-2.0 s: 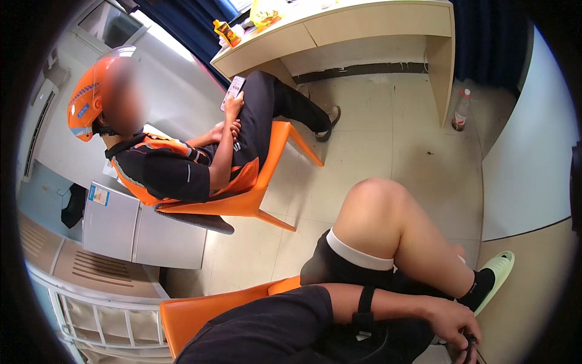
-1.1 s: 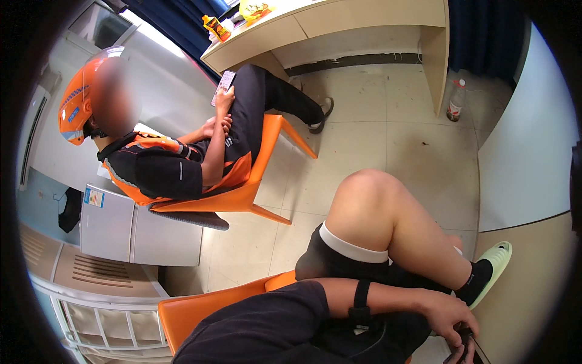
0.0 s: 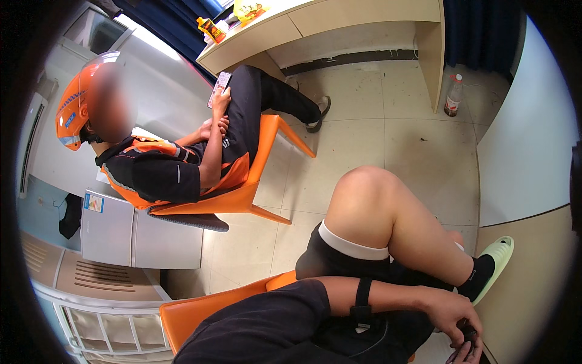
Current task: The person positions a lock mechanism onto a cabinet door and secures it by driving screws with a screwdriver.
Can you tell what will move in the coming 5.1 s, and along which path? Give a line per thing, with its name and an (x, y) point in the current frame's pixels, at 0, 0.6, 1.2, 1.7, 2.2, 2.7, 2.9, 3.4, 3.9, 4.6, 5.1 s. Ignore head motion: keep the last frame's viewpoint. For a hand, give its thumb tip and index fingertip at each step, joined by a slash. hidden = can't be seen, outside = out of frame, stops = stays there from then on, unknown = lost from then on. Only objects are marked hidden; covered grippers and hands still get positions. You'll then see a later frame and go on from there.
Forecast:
black drawer lock: (466, 328) (465, 335) (465, 334) (471, 327) (470, 326) (468, 322) (477, 300) (482, 296) (479, 313) (471, 330) (469, 319)
key with black head: (472, 344) (459, 354) (464, 348) (469, 342) (471, 345) (468, 343) (480, 346) (478, 346) (473, 344) (465, 353) (466, 342)
left hand: (458, 344)/(469, 341) (451, 345)/(475, 343) (455, 344)/(473, 329) (462, 336)/(480, 316) (459, 333)/(482, 312) (462, 326)/(478, 310) (472, 308)/(485, 290) (481, 293)/(488, 286) (478, 307)/(486, 305) (467, 342)/(479, 329) (473, 328)/(468, 329)
right hand: (468, 341)/(473, 332) (472, 340)/(471, 330) (462, 345)/(463, 339) (473, 340)/(460, 342) (474, 343)/(460, 342) (467, 341)/(462, 345) (478, 343)/(470, 346) (477, 344)/(470, 344) (471, 340)/(471, 338) (464, 348)/(468, 343) (465, 339)/(467, 332)

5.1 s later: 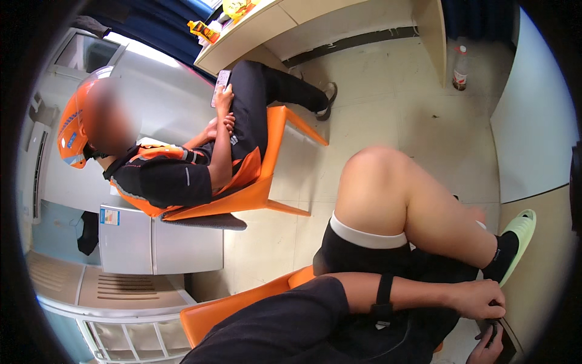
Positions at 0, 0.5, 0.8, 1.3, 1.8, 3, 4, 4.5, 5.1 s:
black drawer lock: (496, 305) (487, 309) (491, 304) (491, 306) (500, 303) (508, 306) (502, 312) (489, 312) (500, 313)
key with black head: (492, 329) (484, 332) (483, 333) (468, 336) (494, 334) (500, 332) (491, 332) (484, 329) (497, 334)
left hand: (500, 315)/(494, 315) (492, 319)/(488, 316) (496, 313)/(488, 313) (493, 316)/(488, 314) (498, 309)/(505, 305) (500, 312)/(516, 297) (496, 322)/(511, 304) (497, 308)/(496, 303) (496, 323)/(509, 300)
right hand: (491, 325)/(493, 318) (482, 327)/(485, 318) (483, 328)/(484, 322) (467, 332)/(468, 326) (493, 329)/(491, 326) (499, 331)/(493, 327) (487, 330)/(492, 326) (480, 333)/(493, 323) (490, 332)/(503, 325)

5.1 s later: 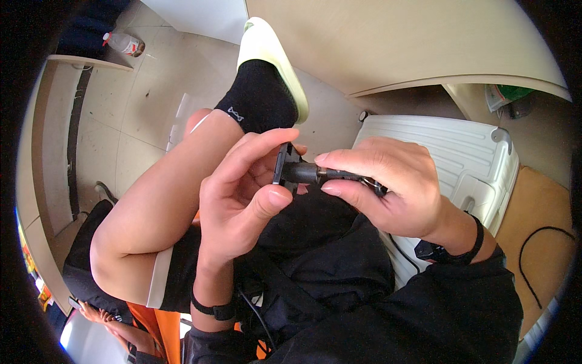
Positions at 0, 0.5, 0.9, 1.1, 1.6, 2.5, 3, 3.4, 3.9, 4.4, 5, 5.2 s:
black drawer lock: (293, 169) (298, 172) (296, 174) (297, 170) (295, 171) (295, 166) (297, 163) (305, 162) (306, 164) (304, 167) (304, 169) (300, 164)
key with black head: (346, 177) (354, 169) (351, 176) (353, 172) (341, 177) (343, 188) (348, 176) (354, 159) (353, 159) (350, 162) stops
left hand: (297, 197)/(290, 130) (307, 217)/(291, 140) (307, 218)/(289, 139) (300, 203)/(291, 136) (272, 171)/(287, 149) (269, 170)/(295, 133) (278, 174)/(287, 131) (295, 188)/(293, 126) (295, 193)/(295, 133) (293, 196)/(295, 141) (294, 203)/(278, 129) (289, 200)/(278, 120)
right hand: (333, 188)/(329, 164) (338, 185)/(341, 172) (335, 184)/(337, 165) (339, 179)/(339, 156) (334, 185)/(331, 159) (343, 193)/(337, 170) (334, 181)/(345, 166) (340, 165)/(346, 183) (339, 160)/(338, 185) (338, 161)/(337, 189) (337, 161)/(337, 197) (335, 168)/(339, 205)

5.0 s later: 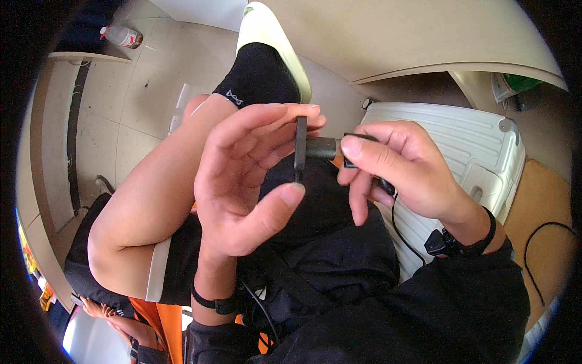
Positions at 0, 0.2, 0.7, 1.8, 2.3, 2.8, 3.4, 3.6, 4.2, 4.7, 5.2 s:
black drawer lock: (310, 148) (306, 143) (318, 156) (197, 134) (191, 137) (193, 146) (196, 155) (199, 158) (193, 154) (191, 156) (183, 162)
key with black head: (358, 146) (361, 145) (375, 149) (392, 127) (389, 125) (388, 124) (390, 123) (391, 123) (397, 114) (404, 112) (407, 111)
left hand: (299, 186)/(282, 104) (294, 182)/(281, 96) (303, 190)/(315, 117) (122, 179)/(200, 74) (106, 194)/(182, 78) (106, 199)/(187, 77) (134, 192)/(192, 84) (139, 183)/(200, 87) (142, 175)/(194, 82) (130, 192)/(192, 90) (122, 211)/(181, 93)
right hand: (346, 140)/(346, 181) (344, 147)/(347, 188) (350, 159)/(369, 187) (381, 126)/(386, 158) (379, 124)/(383, 155) (379, 126)/(382, 153) (380, 124)/(383, 152) (381, 120)/(382, 150) (391, 114)/(390, 145) (398, 112)/(398, 145) (400, 111)/(400, 147)

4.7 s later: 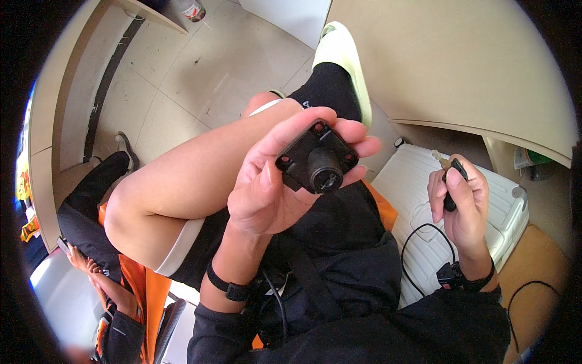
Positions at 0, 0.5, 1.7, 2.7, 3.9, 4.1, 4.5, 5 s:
black drawer lock: (316, 158) (309, 160) (398, 207) (394, 213) (393, 216) (395, 212) (379, 202) (381, 207)
key with black head: (454, 170) (456, 170) (430, 224) (417, 229) (414, 230) (418, 226) (444, 196) (423, 211)
left hand: (240, 168)/(323, 100) (223, 183)/(310, 98) (360, 266)/(404, 172) (374, 269)/(399, 181) (374, 267)/(400, 188) (385, 257)/(398, 180) (360, 227)/(380, 156) (367, 234)/(376, 159)
right hand: (451, 170)/(442, 192) (453, 170)/(443, 194) (418, 220)/(436, 224) (410, 219)/(434, 232) (412, 218)/(434, 231) (421, 210)/(440, 229) (430, 199)/(434, 190) (416, 210)/(422, 192)

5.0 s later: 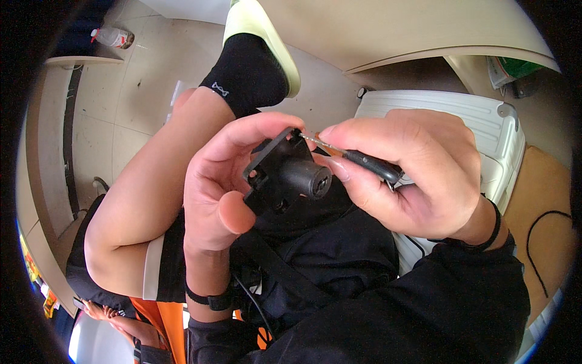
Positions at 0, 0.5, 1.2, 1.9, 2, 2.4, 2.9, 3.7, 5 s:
black drawer lock: (284, 173) (276, 137) (284, 138) (229, 117) (231, 119) (240, 129) (249, 135) (278, 152) (281, 161)
key with black head: (363, 160) (367, 117) (439, 149) (362, 127) (360, 129) (359, 141) (353, 146) (318, 172) (317, 186)
left hand: (235, 224)/(280, 114) (295, 175)/(263, 93) (285, 163)/(266, 108) (188, 106)/(217, 103) (184, 110)/(215, 99) (195, 112)/(218, 121) (210, 111)/(225, 135) (252, 125)/(244, 157) (250, 124)/(244, 157)
right hand: (355, 160)/(348, 134) (354, 133)/(347, 103) (360, 131)/(371, 122) (345, 133)/(349, 123) (343, 134)/(348, 124) (338, 149)/(343, 134) (334, 157)/(336, 140) (334, 177)/(323, 160) (333, 186)/(327, 177)

